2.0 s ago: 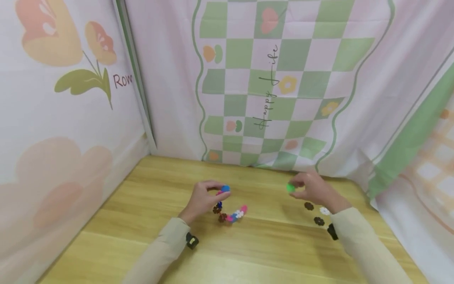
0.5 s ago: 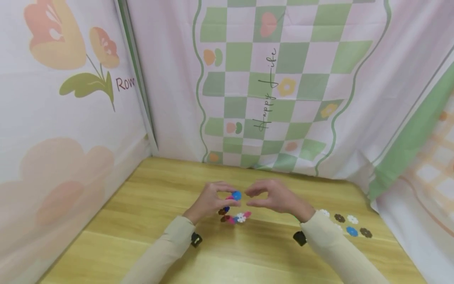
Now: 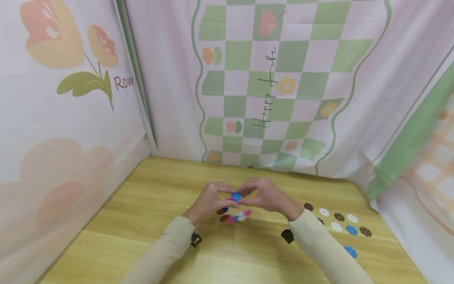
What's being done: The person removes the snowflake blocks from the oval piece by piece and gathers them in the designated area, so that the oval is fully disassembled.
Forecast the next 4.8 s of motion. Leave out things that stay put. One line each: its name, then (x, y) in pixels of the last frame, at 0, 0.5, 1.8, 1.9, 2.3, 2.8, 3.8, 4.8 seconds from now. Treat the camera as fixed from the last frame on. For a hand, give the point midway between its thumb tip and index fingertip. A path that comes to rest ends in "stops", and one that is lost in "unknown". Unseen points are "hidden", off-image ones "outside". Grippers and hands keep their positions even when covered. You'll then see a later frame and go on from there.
light blue snowflake block: (236, 196) (242, 193) (242, 191) (242, 191) (245, 192) (266, 188) (322, 236) (322, 238)
pink snowflake block: (231, 200) (234, 196) (236, 191) (235, 191) (238, 192) (235, 192) (232, 188) (234, 188)
dark blue snowflake block: (225, 210) (230, 203) (230, 195) stops
brown snowflake block: (221, 211) hidden (224, 198) stops
left hand: (249, 201) (247, 204) (245, 191) (245, 191) (247, 192) (246, 192) stops
right hand: (246, 199) (252, 196) (248, 195) (248, 194) (251, 196) (272, 191) (327, 239) (261, 196)

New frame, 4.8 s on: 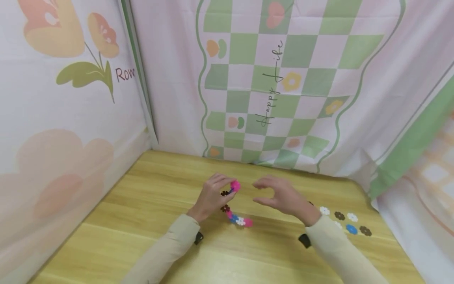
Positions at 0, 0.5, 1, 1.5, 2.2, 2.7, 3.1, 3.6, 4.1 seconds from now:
multicolored snowflake block chain: (231, 216) (230, 217) (231, 217) (221, 218) (223, 218) (223, 214) (224, 215) (225, 215) (229, 213)
pink snowflake block: (236, 185) (235, 185) (237, 187) (237, 187) (243, 185) (292, 187) (305, 221) (307, 230) (306, 232)
brown snowflake block: (226, 208) (224, 209) (225, 206) (217, 206) (219, 206) (216, 204) (218, 205) (218, 204) (223, 204)
pink snowflake block: (230, 215) (228, 215) (228, 213) (219, 214) (221, 213) (219, 211) (221, 211) (221, 212) (225, 211)
right hand: (263, 194) (245, 189) (247, 190) (246, 189) (252, 185) (297, 190) (310, 223) (311, 232) (291, 207)

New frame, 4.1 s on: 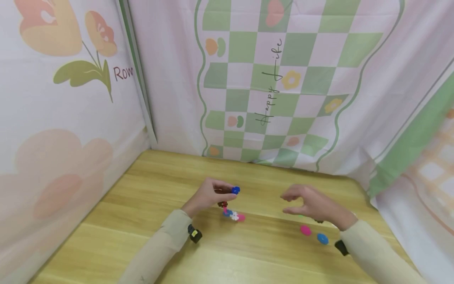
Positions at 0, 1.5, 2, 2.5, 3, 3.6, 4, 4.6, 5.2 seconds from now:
multicolored snowflake block chain: (228, 212) (228, 214) (229, 212) (225, 203) (223, 205) (225, 209) (229, 209) stops
dark blue snowflake block: (236, 190) (239, 197) (245, 196) (281, 185) (292, 197) (292, 201) stops
brown snowflake block: (226, 191) (233, 200) (236, 203) (229, 195) (229, 195) (232, 192) stops
red snowflake block: hidden (230, 205) (232, 209) (226, 201) (224, 202) (227, 200) (231, 199) stops
right hand: (291, 206) (249, 199) (252, 199) (288, 186) (297, 200) (301, 192) (284, 181) (244, 193) (242, 189)

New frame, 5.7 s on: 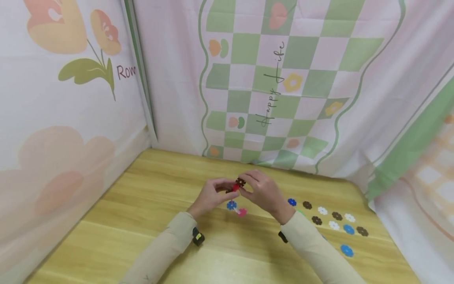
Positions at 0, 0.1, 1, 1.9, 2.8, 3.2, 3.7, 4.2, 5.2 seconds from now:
brown snowflake block: (240, 182) (241, 182) (283, 201) (284, 211) stops
red snowflake block: (236, 188) (236, 188) (231, 190) (235, 190) (236, 194) (237, 194) (239, 195) (240, 194) (285, 180)
left hand: (248, 190) (248, 190) (242, 193) (246, 193) (248, 197) (248, 197) (244, 198) stops
right hand: (249, 183) (249, 183) (289, 204) (282, 199) (246, 197) (247, 197) (250, 196) (247, 199) (291, 182)

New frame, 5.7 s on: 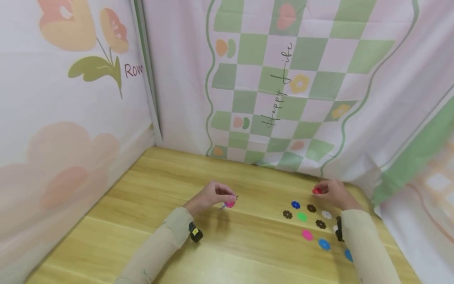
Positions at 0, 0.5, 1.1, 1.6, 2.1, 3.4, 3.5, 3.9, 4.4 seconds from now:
multicolored snowflake block chain: (229, 204) (230, 203) (233, 208) (229, 206) (230, 206) (243, 200) (243, 201) (229, 200) (226, 200)
red snowflake block: (317, 191) (317, 197) stops
brown snowflake block: (236, 197) (236, 195) (241, 195) (238, 193) (239, 191) (260, 185) (272, 177) (326, 182) (337, 202)
pink snowflake block: (231, 204) (231, 202) (237, 202) (234, 199) (234, 197) (253, 190) (251, 190) (236, 188) (232, 190)
left hand: (245, 199) (245, 196) (250, 196) (248, 192) (248, 192) (264, 192) (263, 193) (248, 191) (244, 192)
right hand: (322, 194) (325, 199) (288, 184) (248, 196) (247, 192) (269, 185) (281, 179) (330, 185) (342, 206)

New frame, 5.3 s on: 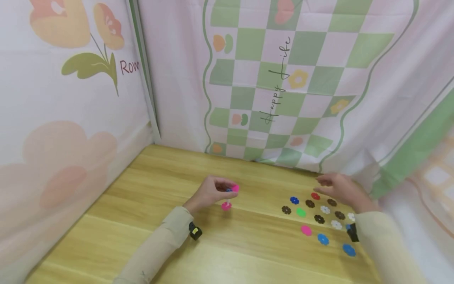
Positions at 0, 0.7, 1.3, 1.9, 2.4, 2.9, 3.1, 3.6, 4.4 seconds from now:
multicolored snowflake block chain: (229, 197) (230, 203) (232, 206) (230, 207) (228, 210) (226, 213) (221, 210) (224, 208) (228, 202)
pink snowflake block: (236, 189) (239, 197) (239, 199) (239, 198) (240, 199) (250, 194) (279, 183) (302, 189) hidden
left hand: (247, 191) (250, 200) (250, 201) (244, 202) (246, 203) (245, 207) (239, 205) (241, 202) (244, 194)
right hand: (324, 185) (254, 200) (250, 201) (250, 200) (247, 203) (259, 197) (284, 185) (308, 191) (291, 181)

